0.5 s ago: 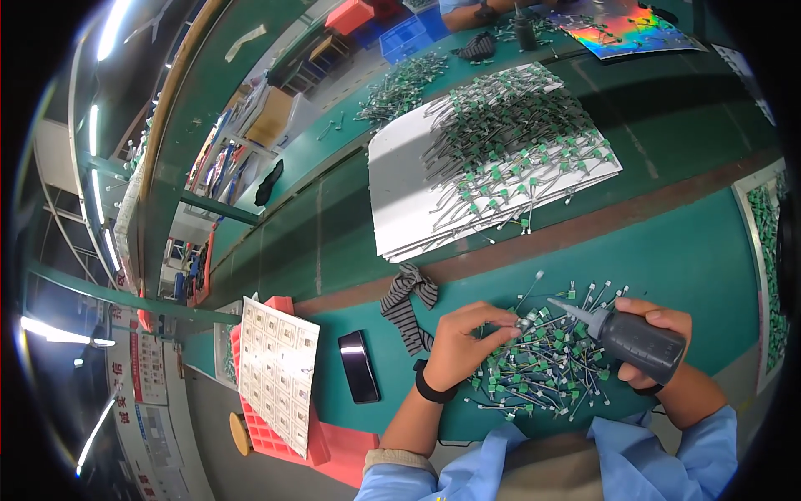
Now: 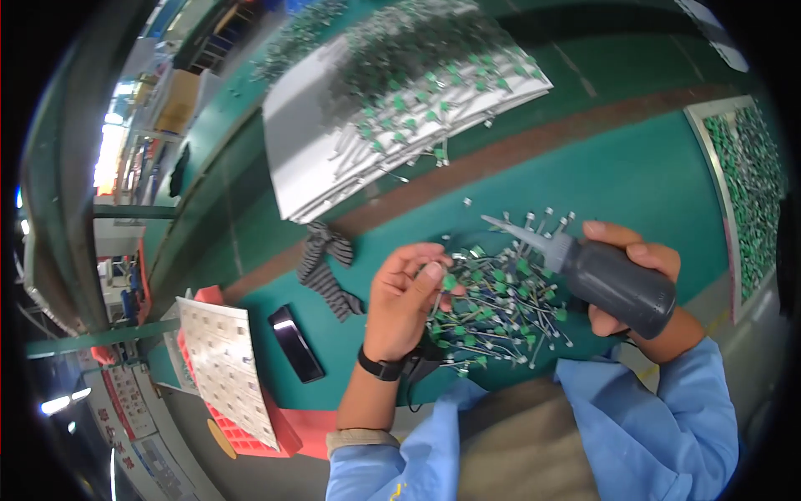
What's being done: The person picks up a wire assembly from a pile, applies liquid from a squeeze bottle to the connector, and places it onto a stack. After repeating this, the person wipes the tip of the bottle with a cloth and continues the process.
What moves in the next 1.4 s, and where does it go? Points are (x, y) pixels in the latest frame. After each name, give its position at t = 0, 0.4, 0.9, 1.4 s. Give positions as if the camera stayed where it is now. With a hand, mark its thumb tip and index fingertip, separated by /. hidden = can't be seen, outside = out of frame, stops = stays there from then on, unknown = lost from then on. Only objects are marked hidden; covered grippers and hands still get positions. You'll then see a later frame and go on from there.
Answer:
dark squeeze bottle with long nozzle: (609, 281) (610, 284) (608, 295) (584, 352)
wire assembly with small green circuit board: (448, 281) (455, 266) (446, 263) (462, 284)
left hand: (431, 271)/(436, 255) (453, 273)/(450, 237) (435, 281)/(445, 282) (466, 295)/(468, 292)
right hand: (584, 337)/(636, 246) (584, 343)/(635, 252) (577, 350)/(635, 265) (557, 394)/(602, 331)

